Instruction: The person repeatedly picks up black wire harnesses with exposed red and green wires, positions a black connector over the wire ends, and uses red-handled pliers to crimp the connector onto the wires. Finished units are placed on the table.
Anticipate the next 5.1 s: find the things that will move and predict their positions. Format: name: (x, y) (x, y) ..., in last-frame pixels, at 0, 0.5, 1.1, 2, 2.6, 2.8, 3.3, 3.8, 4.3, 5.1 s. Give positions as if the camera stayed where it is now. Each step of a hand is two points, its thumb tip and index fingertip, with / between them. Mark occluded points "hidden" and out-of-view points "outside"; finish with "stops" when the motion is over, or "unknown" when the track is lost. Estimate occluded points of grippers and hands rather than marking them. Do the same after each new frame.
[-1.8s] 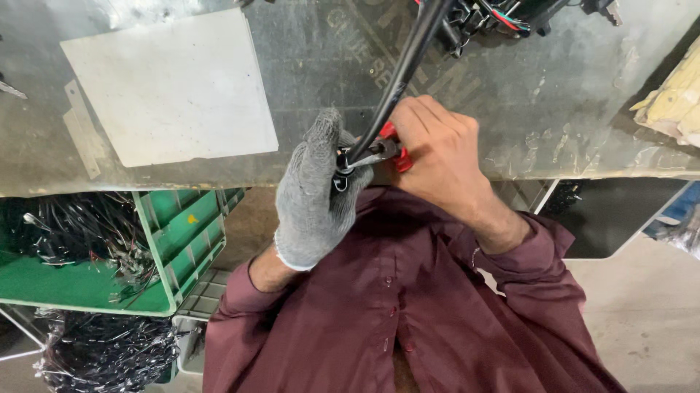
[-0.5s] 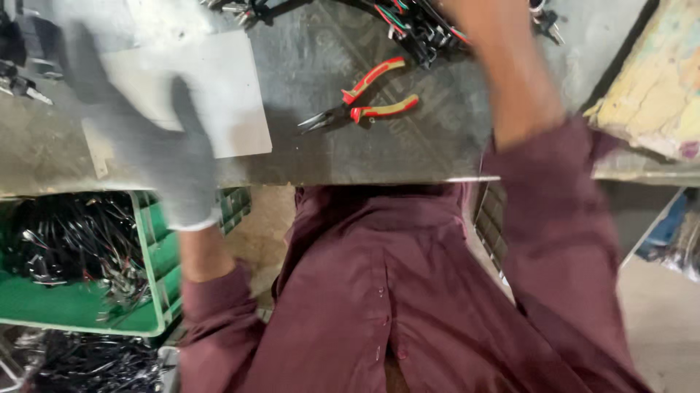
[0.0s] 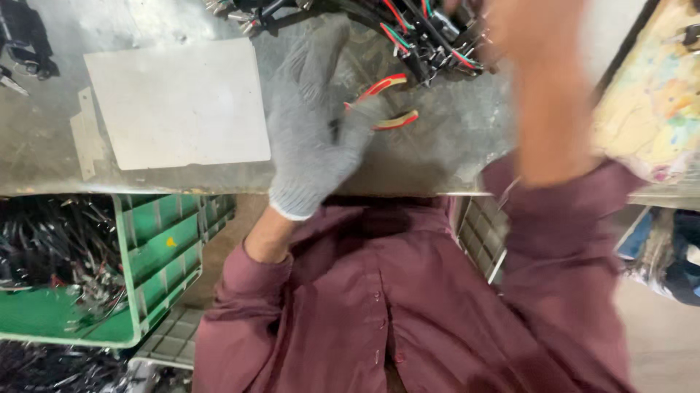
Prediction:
black wire harness with key switch: (487, 27) (494, 134) (405, 111) (430, 109) (429, 146) (487, 204) (345, 106) (311, 146) (326, 126) (318, 133)
left hand: (372, 112)/(345, 55) (390, 191)/(398, 177) (337, 148)/(344, 140) (414, 209)/(423, 174) (398, 183)/(405, 168) (450, 240)/(459, 221) (358, 136)/(373, 122) (369, 153)/(342, 116) (382, 159)/(376, 129) (373, 162)/(378, 155)
right hand: outside (521, 136)/(472, 136) (383, 127)/(378, 118) (437, 138)/(410, 131) (441, 175)/(425, 165) (684, 129)/(556, 205) (383, 153)/(393, 99) (384, 158)/(382, 130) (396, 146)/(389, 142) (372, 171)/(366, 145)

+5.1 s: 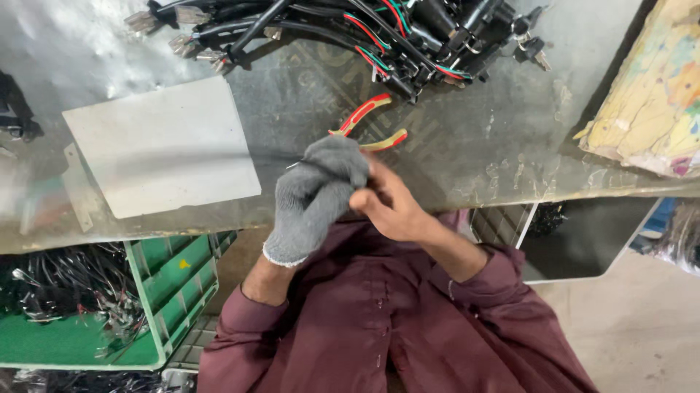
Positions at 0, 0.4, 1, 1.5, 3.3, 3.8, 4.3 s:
red and yellow pliers: (355, 127) (338, 146) (357, 176) (350, 181) (369, 147) stops
black wire harness with key switch: (295, 164) (209, 99) (343, 144) (308, 143) hidden hidden hidden
black wire harness with key switch: hidden hidden hidden hidden hidden (342, 140) (319, 319)
left hand: (352, 192)/(357, 184) (280, 168)/(278, 138) (336, 196)/(318, 146) (338, 206)/(303, 157) (298, 153)/(267, 107) (387, 211)/(394, 176) (346, 183)/(353, 147)
right hand: (357, 194)/(351, 164) (333, 177)/(335, 120) (349, 173)/(365, 157) (349, 187)/(355, 163) unknown

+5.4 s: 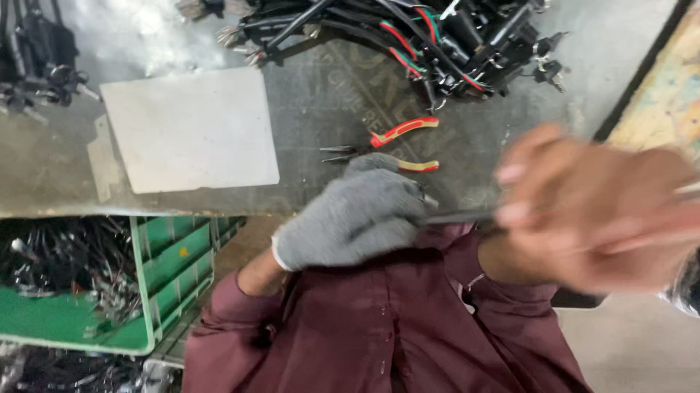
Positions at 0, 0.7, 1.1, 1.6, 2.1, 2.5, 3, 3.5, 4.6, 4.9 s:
red and yellow pliers: (381, 150) (381, 150) (381, 150) (381, 150) (381, 150) (381, 150) (435, 154) (384, 167) (378, 175) (388, 188)
black wire harness with key switch: (465, 216) (314, 167) (291, 150) (299, 155) (307, 213) (321, 106) (364, 127) (387, 128) (385, 132) (408, 160)
left hand: (409, 236)/(416, 219) (354, 175)/(348, 147) (378, 184)/(353, 128) (379, 208)/(373, 175) (375, 236)/(381, 209) (348, 168)/(352, 132) (353, 194)/(366, 164) (347, 223)/(353, 159) (355, 198)/(338, 138) (356, 227)/(360, 163)
right hand: outside/(608, 201) (375, 175)/(383, 135) (380, 182)/(370, 150) (390, 200)/(372, 184) (373, 237)/(346, 221) (356, 210)/(376, 143) (403, 181)/(406, 161) (373, 159)/(390, 145) (374, 179)/(388, 164) (365, 192)/(377, 172)

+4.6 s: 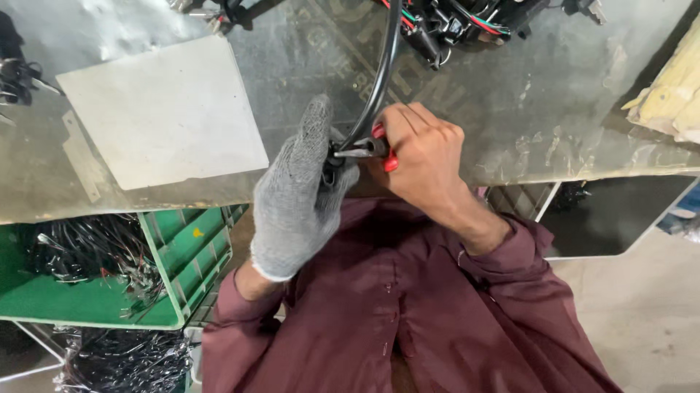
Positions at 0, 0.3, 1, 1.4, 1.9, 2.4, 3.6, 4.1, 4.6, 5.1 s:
red and yellow pliers: (374, 147) (385, 162) (382, 107) stops
black wire harness with key switch: (376, 98) (405, 131) hidden hidden hidden hidden (4, 263) hidden hidden hidden
black wire harness with key switch: hidden hidden hidden hidden hidden hidden hidden hidden outside (434, 73)
left hand: (349, 177)/(320, 112) (350, 213)/(348, 141) (256, 202)/(259, 173) (285, 303)/(291, 273) (304, 323)/(305, 294) (304, 266)/(301, 237) (211, 236)/(192, 185) (286, 154)/(268, 90) (387, 131)/(360, 56) (353, 159)/(362, 134)
right hand: (371, 150)/(385, 133) (362, 167)/(373, 143) (383, 61)/outside (305, 259)/(294, 221) (283, 319)/(267, 315) (233, 234)/(266, 216) (316, 299)/(302, 266) unknown

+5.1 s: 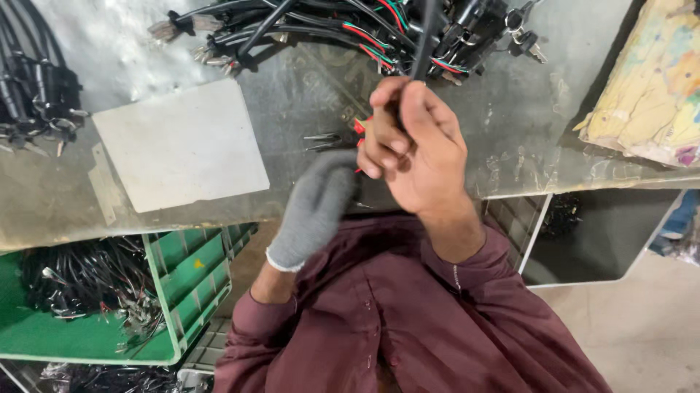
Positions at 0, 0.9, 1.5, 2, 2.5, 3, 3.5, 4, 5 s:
red and yellow pliers: (352, 136) (352, 136) (352, 136) (352, 136) (352, 136) (352, 136) (352, 136) (352, 136) (368, 144)
black wire harness with key switch: (407, 104) (392, 165) (393, 178) (500, 234) (324, 152) (290, 191) (288, 149) (284, 155) (259, 116)
left hand: (345, 180)/(353, 159) (327, 163)/(328, 138) (352, 191)/(361, 181) (438, 254)/(447, 232) (337, 158)/(337, 141) (357, 172)/(341, 154) (363, 162)/(340, 117) (380, 186)/(378, 152) (301, 166)/(302, 141)
right hand: (417, 100)/(381, 114) (364, 180)/(360, 155) (362, 184)/(365, 194) (699, 257)/(633, 235) (353, 174)/(350, 161) (377, 160)/(364, 136) (372, 172)/(369, 141) (370, 171)/(357, 163) (362, 161)/(378, 120)

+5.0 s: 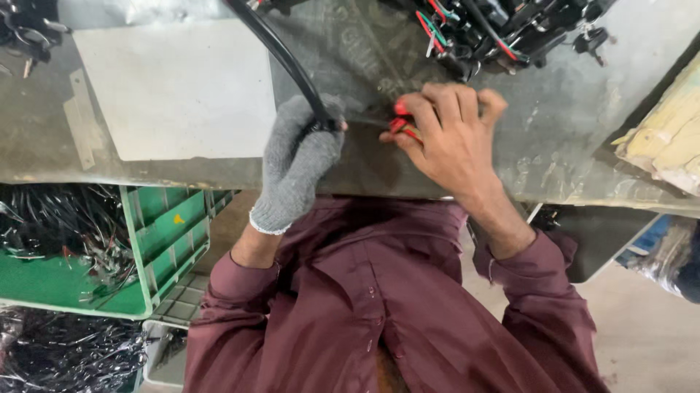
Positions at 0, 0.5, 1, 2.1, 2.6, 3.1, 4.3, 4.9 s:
red and yellow pliers: (400, 121) (406, 159) (398, 154) (402, 160) (410, 111) stops
black wire harness with key switch: (291, 68) (402, 110) (366, 99) (403, 119) outside hidden hidden hidden
black wire harness with key switch: hidden hidden hidden hidden hidden outside (440, 166) (373, 104)
left hand: (328, 134)/(331, 105) (365, 191)/(370, 124) (375, 179)/(350, 114) (370, 214)/(379, 136) (178, 70)/outside (440, 131)/(427, 49) (410, 177)/(424, 168) (355, 145)/(372, 124)
right hand: (384, 137)/(413, 96) (398, 161)/(405, 133) (393, 158)/(400, 138) (385, 153)/(398, 137) unknown

